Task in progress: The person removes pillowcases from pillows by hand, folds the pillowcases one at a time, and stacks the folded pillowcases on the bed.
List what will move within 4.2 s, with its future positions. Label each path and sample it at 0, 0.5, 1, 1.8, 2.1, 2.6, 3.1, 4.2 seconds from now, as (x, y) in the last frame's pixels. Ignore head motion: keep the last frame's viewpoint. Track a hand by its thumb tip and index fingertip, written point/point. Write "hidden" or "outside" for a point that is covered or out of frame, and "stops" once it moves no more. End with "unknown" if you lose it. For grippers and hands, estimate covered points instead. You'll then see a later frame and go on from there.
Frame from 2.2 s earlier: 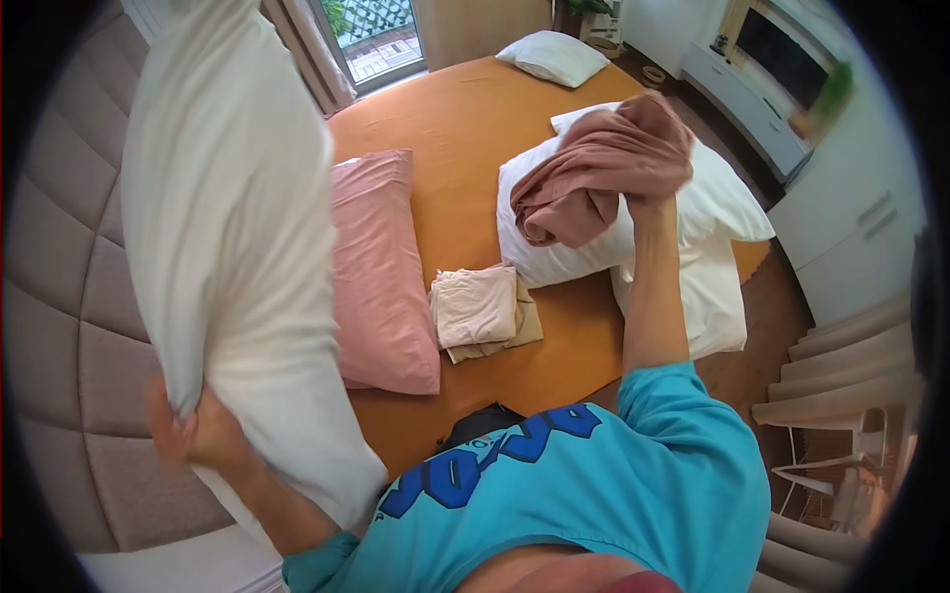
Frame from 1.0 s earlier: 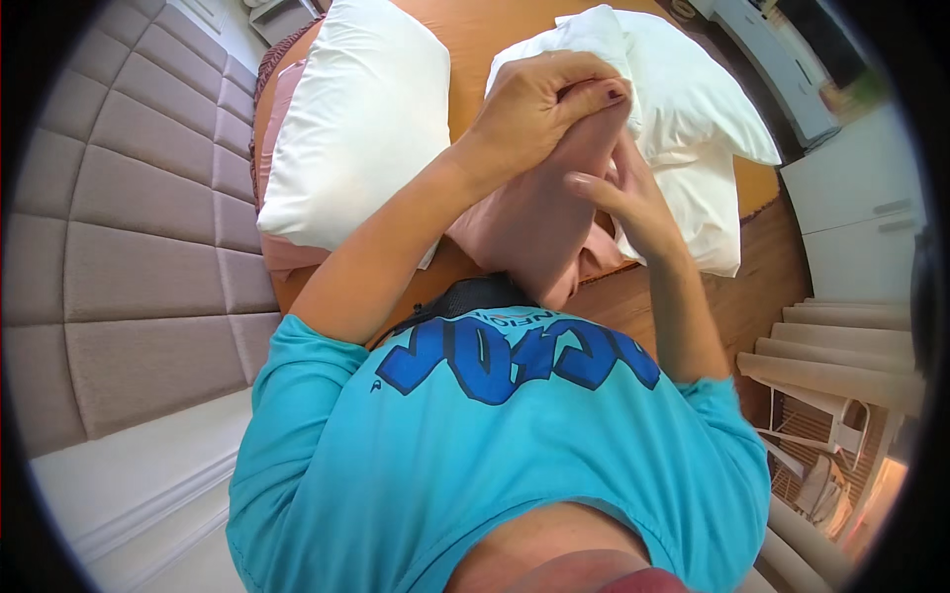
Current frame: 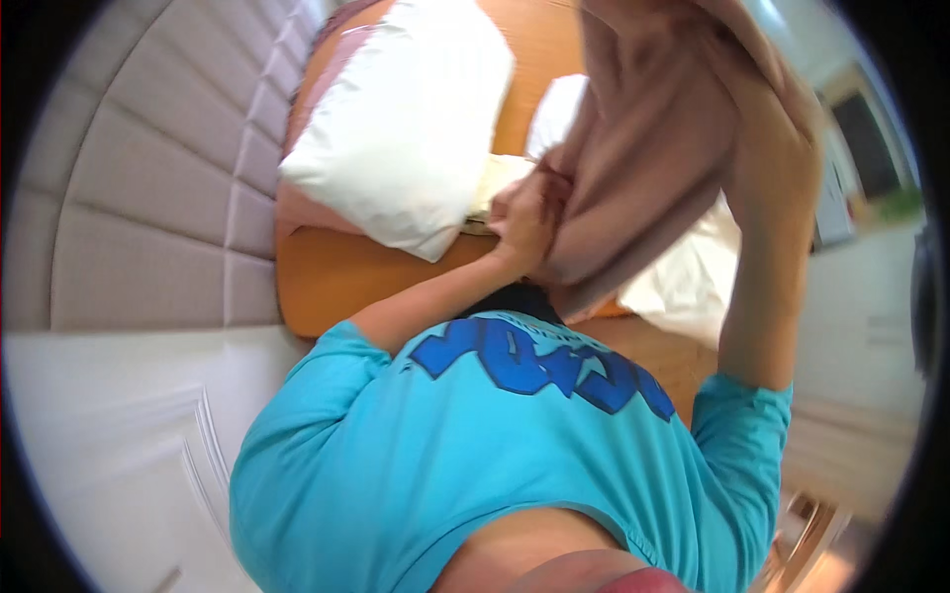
large white pillow: (408, 126) (408, 126) (408, 126) (408, 126) (408, 126) (408, 126) (408, 126) (374, 138)
pink pillowcase: (646, 156) (610, 174) (606, 128) (542, 266) (681, 176) (641, 166) (558, 53) (504, 156)
left hand: (554, 185)/(561, 185) (544, 217)/(547, 222) outside (412, 255)/(425, 249) (377, 125)/(380, 113) outside outside (307, 113)/(290, 125)
right hand: (725, 45)/(699, 21) (762, 29)/(755, 19) (800, 95)/(801, 74) (631, 326)/(623, 308) (773, 217)/(768, 214) (746, 101)/(689, 49) (637, 68)/(648, 57) (534, 203)/(551, 207)

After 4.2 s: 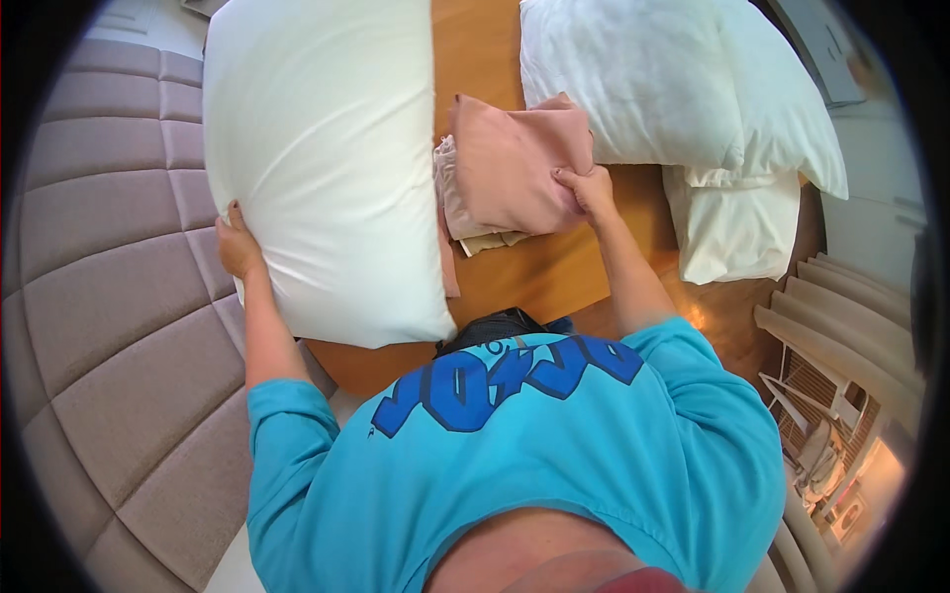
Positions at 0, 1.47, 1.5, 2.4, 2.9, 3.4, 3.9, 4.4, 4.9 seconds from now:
large white pillow: (330, 170) (706, 110) (767, 123) (759, 94) stops
pink pillowcase: (520, 166) (598, 308) (603, 307) (567, 233) (537, 221) (585, 249) stops
pink pillowcase: (447, 259) (447, 259) (447, 259) (447, 259) (325, 187) (372, 249) (350, 251) (345, 232) (354, 297)
white pillow: hidden hidden hidden (273, 31) (288, 45) (433, 138) (446, 157) (422, 127) (378, 176)
right hand: (556, 175)/(573, 168) (574, 244)/(569, 240) (572, 242)/(567, 239) (591, 249)/(586, 249) (581, 192)/(594, 156) (518, 238)/(502, 220) (509, 198)/(519, 164) (530, 181)/(534, 158) (440, 256)/(444, 207)

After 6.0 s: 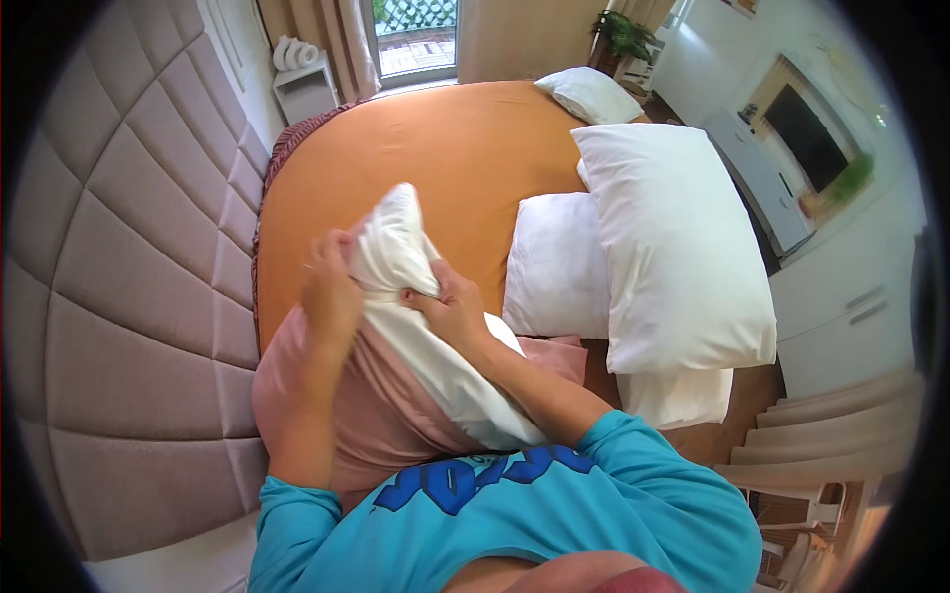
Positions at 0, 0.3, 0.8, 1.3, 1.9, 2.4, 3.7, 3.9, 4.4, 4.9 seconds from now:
pink pillowcase: (371, 408) (313, 429) (362, 324) (350, 329) (243, 325) (358, 312) (259, 274) (325, 328) (463, 306) (396, 189)
white pillow: (438, 348) (360, 335) (472, 269) (463, 342) (591, 308) (543, 348) (502, 294) (502, 327) stops
left hand: (344, 267)/(336, 239) (205, 205)/(205, 194) (452, 355)/(470, 337) (373, 379)/(368, 360) (222, 197)/(239, 189) (378, 314)/(386, 273) (214, 254)/(210, 227) (281, 289)/(286, 269) (305, 401)/(316, 376) (111, 336)/(130, 311)
right hand: (398, 296)/(419, 280) (393, 344)/(403, 283) (483, 162)/(492, 148) (540, 305)/(549, 289) (654, 362)/(683, 332) (490, 353)/(482, 325) (499, 281)/(493, 239) (381, 257)/(380, 214) unknown

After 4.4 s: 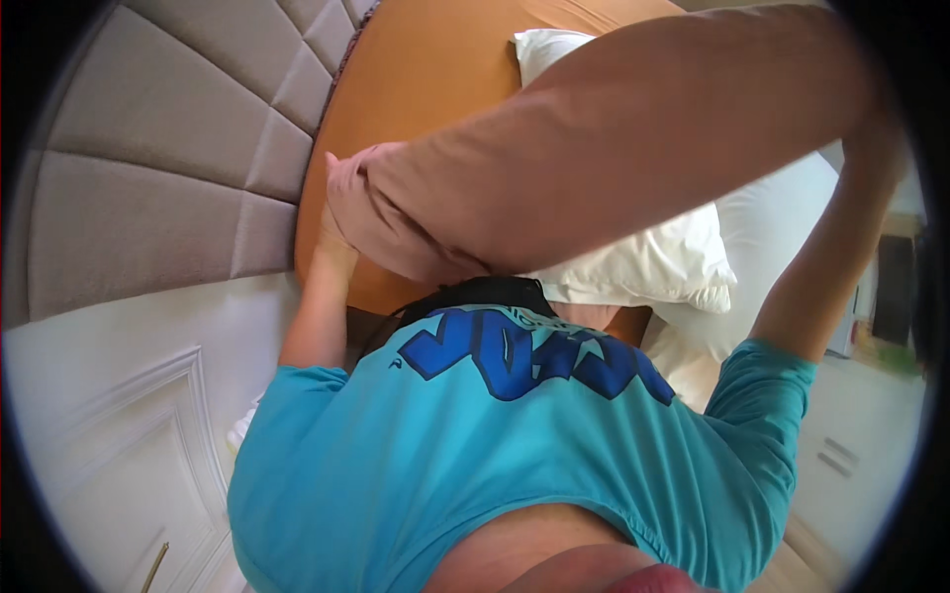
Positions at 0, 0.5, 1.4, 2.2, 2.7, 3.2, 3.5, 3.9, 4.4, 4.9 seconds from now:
pink pillowcase: (594, 156) (585, 22) (594, 143) (512, 125) (468, 113) (609, 225) (701, 401) (621, 300) (552, 254) (599, 367)
white pillow: (646, 252) (646, 252) (646, 252) (646, 252) (646, 252) (646, 252) (636, 222) (624, 110) (660, 167) (615, 191)
stack of folded cream and beige pillowcases: hidden hidden hidden hidden hidden (538, 305) hidden hidden hidden (624, 368)
left hand: (374, 160)/(395, 144) (185, 28)/(218, 14) (476, 100)/(459, 75) (561, 157)/(569, 156) (486, 108)/(477, 94) (591, 251)/(596, 204) (615, 254)/(649, 230) (611, 54)/(620, 36) (611, 118)/(644, 96) (538, 212)/(568, 187)

